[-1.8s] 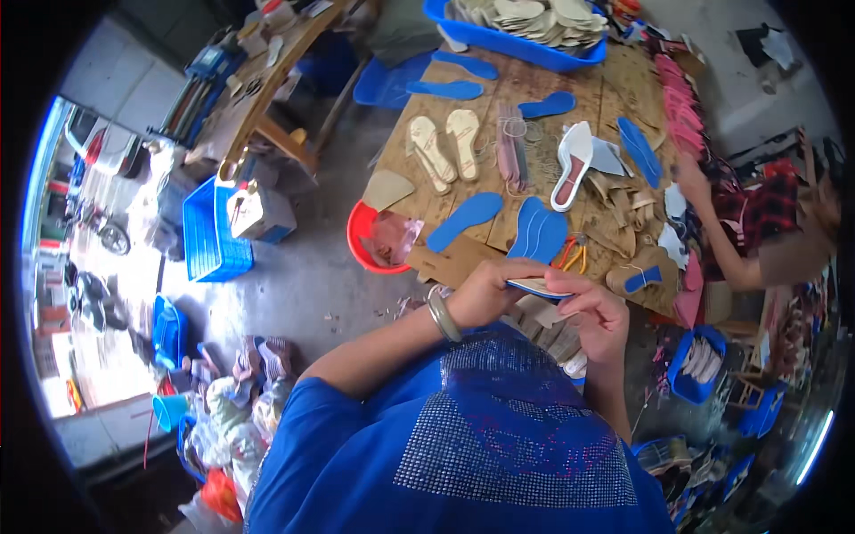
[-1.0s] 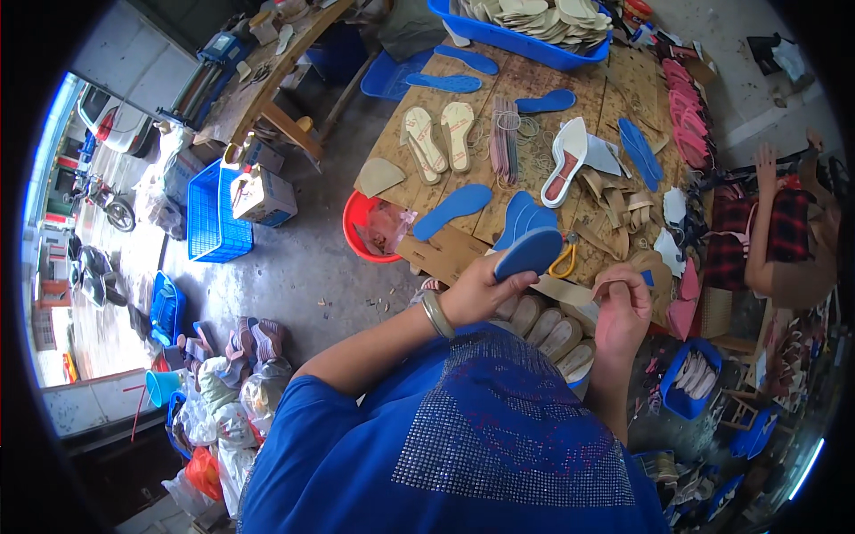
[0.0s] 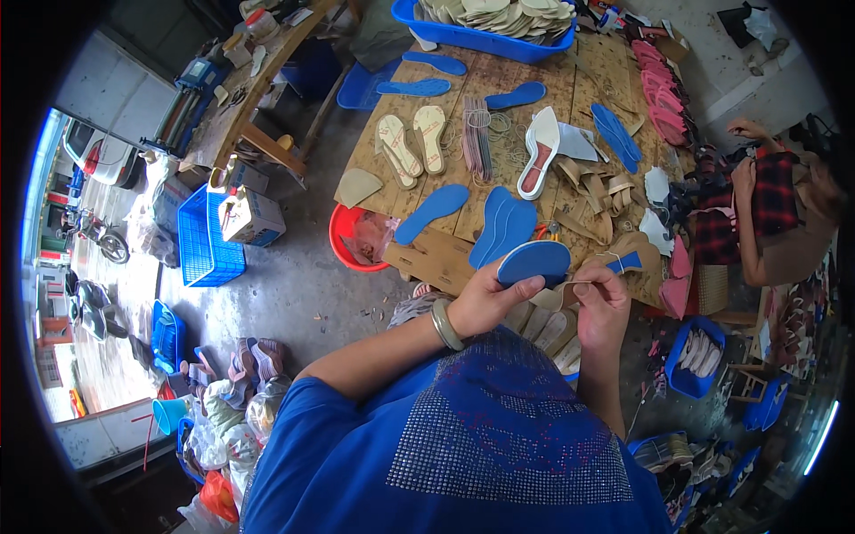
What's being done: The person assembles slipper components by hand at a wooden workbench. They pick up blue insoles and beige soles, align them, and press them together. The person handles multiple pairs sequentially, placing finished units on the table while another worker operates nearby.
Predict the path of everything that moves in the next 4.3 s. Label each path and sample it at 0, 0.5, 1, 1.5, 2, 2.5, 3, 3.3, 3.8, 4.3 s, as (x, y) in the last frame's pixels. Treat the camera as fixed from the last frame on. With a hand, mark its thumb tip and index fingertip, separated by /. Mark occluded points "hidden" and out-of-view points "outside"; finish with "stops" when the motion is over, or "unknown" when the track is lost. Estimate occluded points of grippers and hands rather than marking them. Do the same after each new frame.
blue insole: (533, 264) (507, 261) (499, 264) (500, 269) (507, 275) (512, 279) (521, 292) (510, 271) (512, 234) (476, 200)
tan edging strip: (566, 284) (538, 288) (530, 287) (533, 289) (540, 294) (553, 284) (553, 281) (557, 274) (547, 244) (539, 229)
left hand: (540, 285)/(551, 263) (519, 278)/(527, 262) (510, 280)/(515, 269) (510, 285)/(517, 271) (516, 293)/(526, 277) (524, 294)/(535, 277) (524, 309)/(536, 290) (520, 281)/(526, 266) (515, 224)/(519, 216) (478, 181)/(487, 176)
right hand: (573, 288)/(580, 280) (546, 292)/(548, 286) (541, 292)/(539, 285) (543, 294)/(541, 287) (546, 298)/(546, 291) (560, 291)/(562, 286) (563, 288)/(562, 283) (565, 282)/(565, 277) (593, 237)/(606, 218) (551, 214)/(550, 203)

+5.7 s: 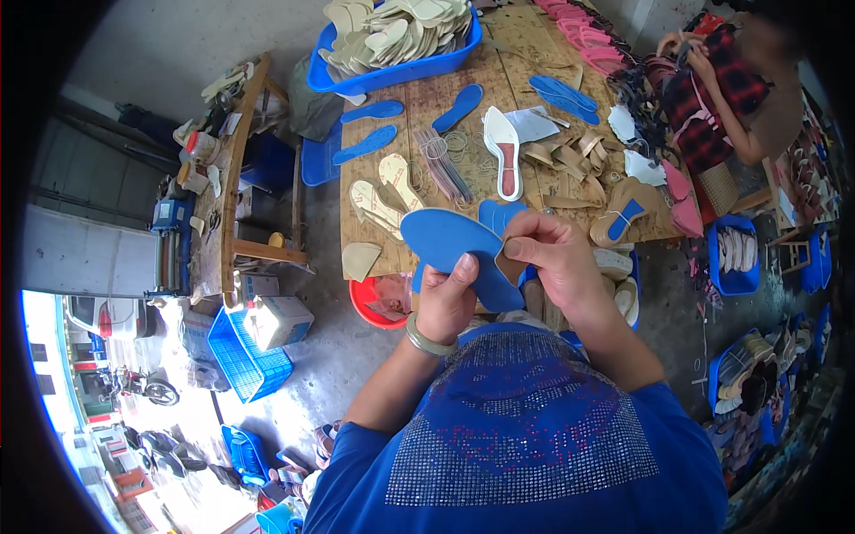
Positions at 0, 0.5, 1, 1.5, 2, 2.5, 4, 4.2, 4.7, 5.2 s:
blue insole: (462, 254) (461, 254) (421, 252) (399, 263) (423, 260) (427, 259) (465, 243) (467, 233) (402, 236) (393, 248)
tan edging strip: (509, 264) (504, 258) (458, 237) (450, 261) (465, 263) (464, 265) (495, 274) (498, 256) (443, 241) (436, 249)
left hand: (467, 257)/(475, 239) (471, 264)/(488, 240) (396, 230)/(434, 195) (378, 240)/(408, 200) (414, 239)/(447, 209) (458, 250)/(464, 228) (494, 252)/(500, 239) (497, 255)/(505, 245) (431, 226)/(442, 216) (415, 237)/(429, 224)
right hand: (509, 249)/(506, 239) (495, 262)/(497, 252) (477, 240)/(469, 234) (467, 271)/(458, 270) (467, 275)/(463, 274) (460, 272)/(460, 272) (475, 224)/(485, 246) (478, 209)/(484, 227) (486, 257)/(479, 240) (488, 283)/(483, 270)

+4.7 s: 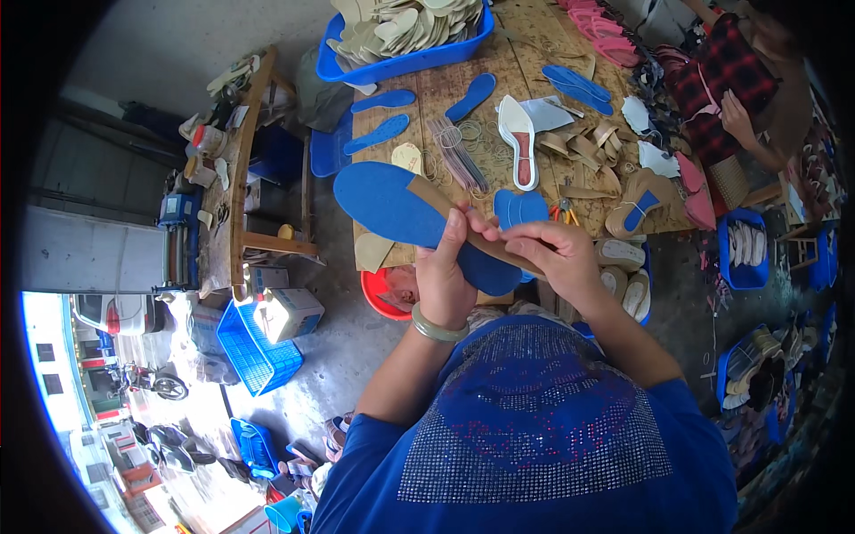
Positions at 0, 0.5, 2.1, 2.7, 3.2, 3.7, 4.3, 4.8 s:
blue insole: (425, 224) (417, 236) (482, 211) (518, 212) (441, 269) (479, 264) (530, 258) (508, 257)
tan edging strip: (468, 230) (461, 237) (513, 219) (542, 219) hidden hidden (546, 238) (528, 202)
left hand: (456, 214)/(467, 203) (440, 225)/(454, 211) (524, 233)/(530, 236) (559, 253)/(560, 244) (535, 290)/(539, 267) (527, 307)/(521, 301) (533, 274)/(537, 262) (528, 224)/(538, 224)
right hand: (510, 246)/(503, 229) (513, 272)/(508, 259) (549, 273)/(547, 257) (570, 274)/(572, 271) (541, 296)/(550, 295) (524, 292)/(527, 288) (570, 215)/(576, 199) (556, 194)/(561, 181)

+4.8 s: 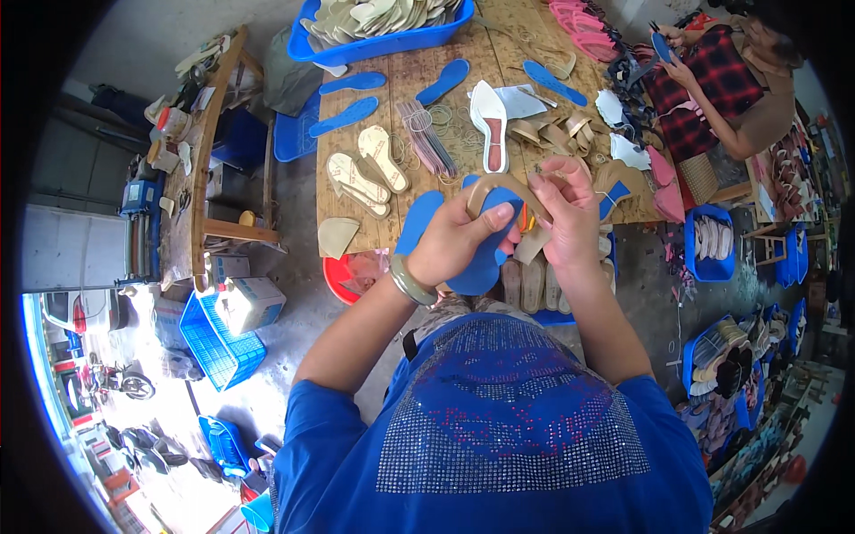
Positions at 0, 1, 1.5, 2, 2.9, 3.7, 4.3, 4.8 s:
blue insole: (486, 240) (485, 228) (472, 230) (479, 230) (482, 232) (467, 237) (461, 231) (437, 264)
tan edging strip: (508, 184) (462, 158) (438, 164) (446, 162) (459, 159) (424, 168) (421, 168) (392, 212)
left hand: (508, 207)/(517, 208) (487, 180)/(487, 168) (474, 183)/(464, 162) (482, 184)/(473, 161) (504, 213)/(504, 203) (474, 215)/(484, 221) (488, 235)/(492, 225) (454, 261)/(463, 248)
right hand: (537, 178)/(542, 164) (492, 218)/(485, 211) (500, 234)/(496, 220) (507, 233)/(499, 224) (494, 239)/(491, 235) (513, 247)/(506, 241) (499, 244)/(493, 241) (498, 233)/(479, 226)

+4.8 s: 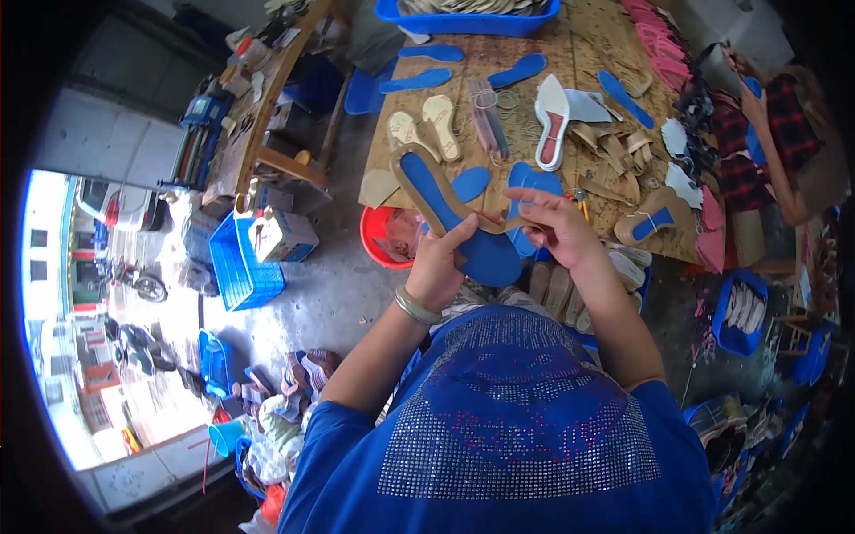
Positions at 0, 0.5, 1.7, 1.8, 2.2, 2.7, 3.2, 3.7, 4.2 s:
blue insole: (457, 218) (404, 232) (311, 234) (317, 234) (367, 237) (404, 243) (411, 247) (412, 267) (427, 211)
tan edging strip: (427, 159) (381, 172) (313, 191) (323, 191) (389, 197) (433, 204) (422, 218) (426, 258) (443, 212)
left hand: (473, 218)/(486, 211) (413, 224)/(428, 220) (317, 243)/(326, 240) (324, 244)/(332, 241) (367, 253)/(377, 252) (405, 257)/(417, 254) (407, 260)/(420, 255) (402, 274)/(412, 262) (420, 213)/(448, 215)
right hand: (524, 206)/(509, 197) (465, 192)/(458, 182) (382, 231)/(384, 221) (389, 237)/(393, 228) (372, 279)/(382, 244) (419, 278)/(419, 262) (472, 257)/(476, 261) (452, 277)/(452, 235) (441, 248)/(444, 242)

